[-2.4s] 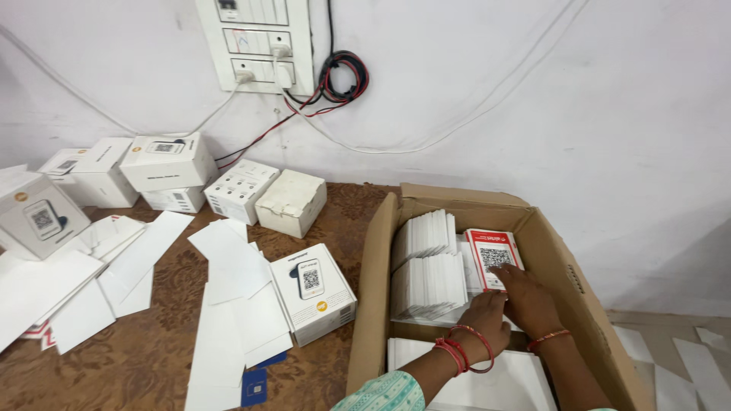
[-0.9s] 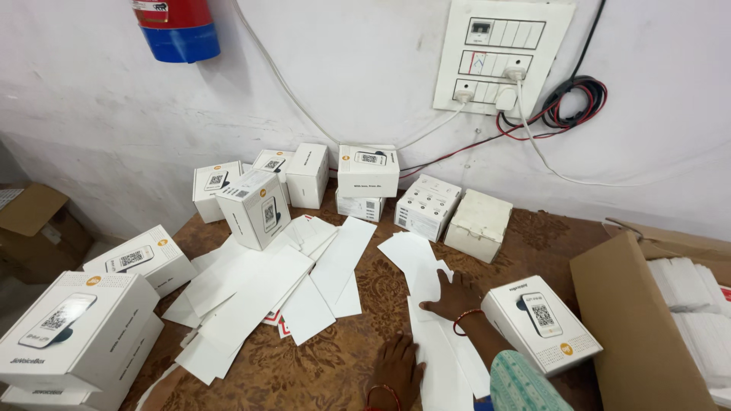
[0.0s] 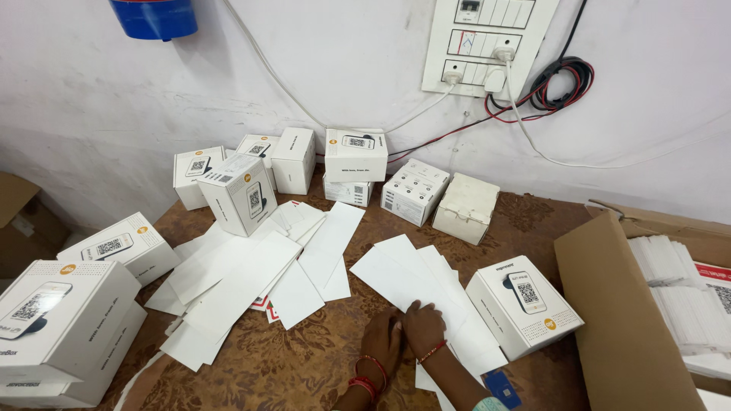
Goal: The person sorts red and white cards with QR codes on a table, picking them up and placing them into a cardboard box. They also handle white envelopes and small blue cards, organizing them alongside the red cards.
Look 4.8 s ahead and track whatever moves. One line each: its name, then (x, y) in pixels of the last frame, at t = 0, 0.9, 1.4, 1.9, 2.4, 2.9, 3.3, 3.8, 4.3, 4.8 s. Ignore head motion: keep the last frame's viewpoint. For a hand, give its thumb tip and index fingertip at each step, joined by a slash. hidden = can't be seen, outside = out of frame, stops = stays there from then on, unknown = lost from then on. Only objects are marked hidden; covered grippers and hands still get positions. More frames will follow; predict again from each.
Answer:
stack of long white sheets: (391, 274) (402, 309) (361, 327) (362, 322) (364, 328) (371, 335) (379, 341) (388, 352) stops
left hand: (397, 320)/(393, 307) (388, 331)/(364, 310) (355, 325)/(364, 323) (361, 332)/(366, 327) (357, 334)/(366, 328) (365, 337)/(372, 332) (374, 341)/(364, 321) (385, 350)/(378, 334) (385, 354)/(376, 339) (383, 349)/(374, 333)
right hand: (404, 325)/(421, 299) (418, 365)/(436, 321) (391, 353)/(405, 331) (401, 365)/(422, 333) (386, 350)/(413, 318) (405, 367)/(439, 312) (457, 342)/(471, 322) (424, 370)/(435, 354) (453, 377)/(477, 336) (473, 365)/(479, 351)

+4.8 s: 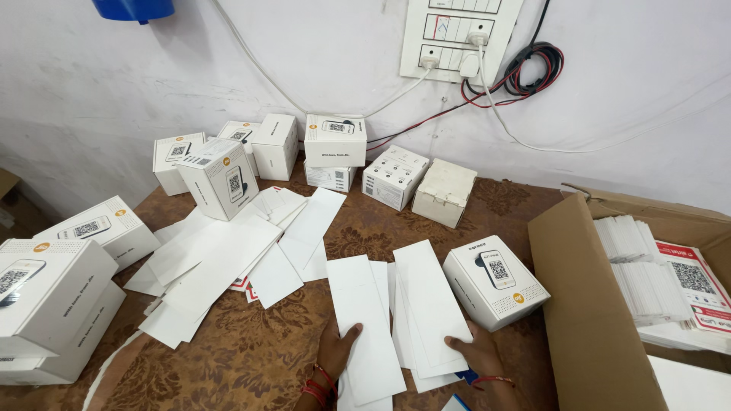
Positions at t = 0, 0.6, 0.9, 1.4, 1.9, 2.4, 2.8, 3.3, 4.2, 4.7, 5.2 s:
stack of long white sheets: (364, 328) (359, 319) (365, 322) (396, 315) (399, 324) outside outside outside outside outside (705, 395)
left hand: (359, 324)/(352, 310) (342, 311)/(346, 313) (357, 321)/(352, 312) (374, 329)/(378, 309) (394, 354)/(388, 329) (619, 353)/(595, 297) outside outside outside (672, 385)/(687, 377) (472, 340)/(476, 328)
right hand: (446, 339)/(453, 326) (373, 384)/(374, 348) (369, 377)/(377, 347) (395, 340)/(393, 332) (411, 359)/(408, 345) outside outside outside outside (636, 354)/(632, 346) (586, 296)/(591, 278)

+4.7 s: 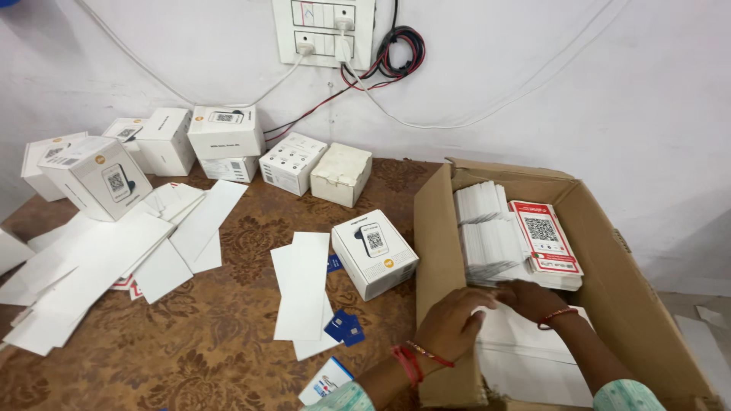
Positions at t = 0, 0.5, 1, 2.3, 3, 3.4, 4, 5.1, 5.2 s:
stack of long white sheets: (525, 328) (466, 317) (466, 317) (466, 317) (466, 317) hidden hidden hidden hidden
stack of long white sheets: (304, 285) (304, 285) (302, 283) (302, 307) (288, 311) (220, 331) (204, 350) (235, 334) (242, 331)
long white sheet: (282, 263) (282, 263) (282, 263) (283, 278) (315, 348) (276, 296) (287, 312) (277, 310) (277, 306)
left hand: (478, 316)/(487, 307) (345, 311)/(349, 300) (275, 307)/(270, 294) (287, 320)/(272, 304) (269, 334)/(273, 332) (222, 343)/(229, 339) (203, 361)/(212, 356) (237, 344)/(238, 331) (242, 342)/(242, 331)
right hand: (495, 298)/(497, 292) (422, 253)/(431, 238) (279, 318)/(307, 285) (312, 313)/(327, 301) (324, 326)/(324, 320) (270, 346)/(290, 312) (283, 336)/(315, 304) (266, 321)/(309, 300) (270, 303)/(292, 305)

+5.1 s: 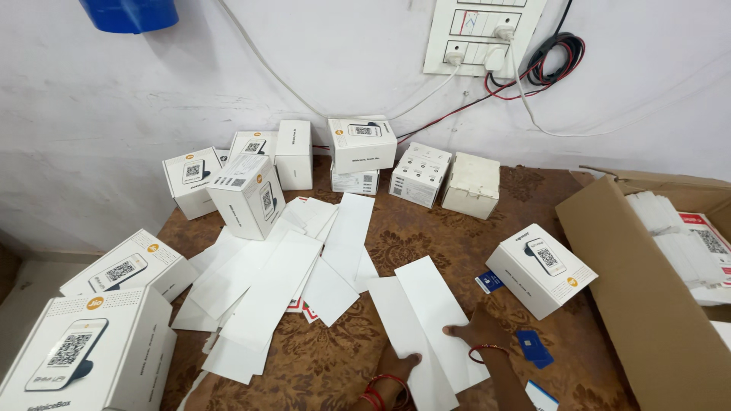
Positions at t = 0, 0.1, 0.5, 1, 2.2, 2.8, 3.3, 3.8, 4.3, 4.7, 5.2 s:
stack of long white sheets: (408, 342) (412, 339) (402, 324) (400, 312) (407, 317) (423, 314) (419, 319) (388, 301) hidden hidden hidden
white JioVoiceBox carton: (248, 195) (248, 195) (248, 195) (248, 195) (248, 195) (248, 195) (248, 195) (248, 195) (262, 187) (384, 196) (446, 227)
long white sheet: hidden (284, 290) (284, 290) (284, 290) (361, 313) (384, 302) (400, 317) hidden hidden hidden hidden
left hand: (419, 354)/(408, 339) (422, 352)/(410, 339) (407, 342)/(401, 336) (373, 314)/(362, 298) (381, 338)/(363, 308) (350, 311)/(350, 304) (386, 325)/(387, 322) (314, 270)/(304, 259) (269, 194)/(223, 175) (374, 218)/(362, 197) (300, 233)/(267, 221)
right hand: (443, 332)/(476, 311) (449, 314)/(460, 315) (416, 376)/(419, 352) (411, 311)/(408, 314) (416, 313)/(417, 315) (435, 311)/(429, 307) (425, 317)/(428, 311) (388, 306)/(391, 297) unknown

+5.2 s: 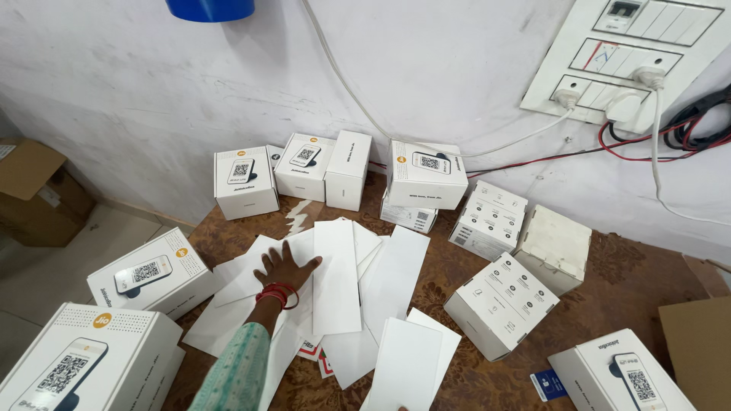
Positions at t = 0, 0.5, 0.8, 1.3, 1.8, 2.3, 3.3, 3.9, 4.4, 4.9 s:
long white sheet: hidden hidden (294, 328) (335, 368) (335, 368) (335, 368) (350, 360) (359, 403) (388, 396) hidden
left hand: (324, 270)/(292, 246) (331, 309)/(303, 271) (371, 356)/(342, 306) (403, 393)/(392, 367) (409, 409)/(377, 381) outside (349, 382)/(356, 334) outside/(343, 362) (375, 367)/(369, 365) outside/(424, 389)

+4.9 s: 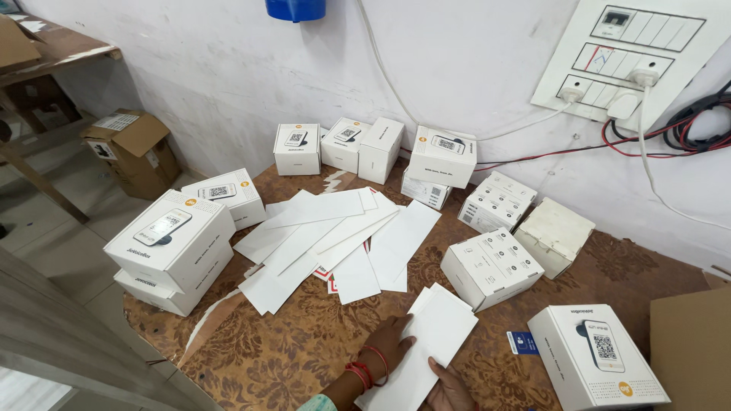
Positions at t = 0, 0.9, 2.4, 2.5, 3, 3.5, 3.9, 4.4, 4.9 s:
stack of long white sheets: (420, 352) (416, 350) (495, 366) (494, 351) (497, 372) outside outside outside outside
left hand: (410, 341)/(408, 318) (372, 297)/(366, 284) (461, 333)/(452, 296) (485, 365)/(474, 316) (492, 393)/(476, 365) outside outside outside outside
right hand: (433, 357)/(426, 347) (437, 358)/(429, 351) (496, 378)/(498, 363) (490, 369)/(496, 353) (486, 394)/(500, 377) outside outside outside outside

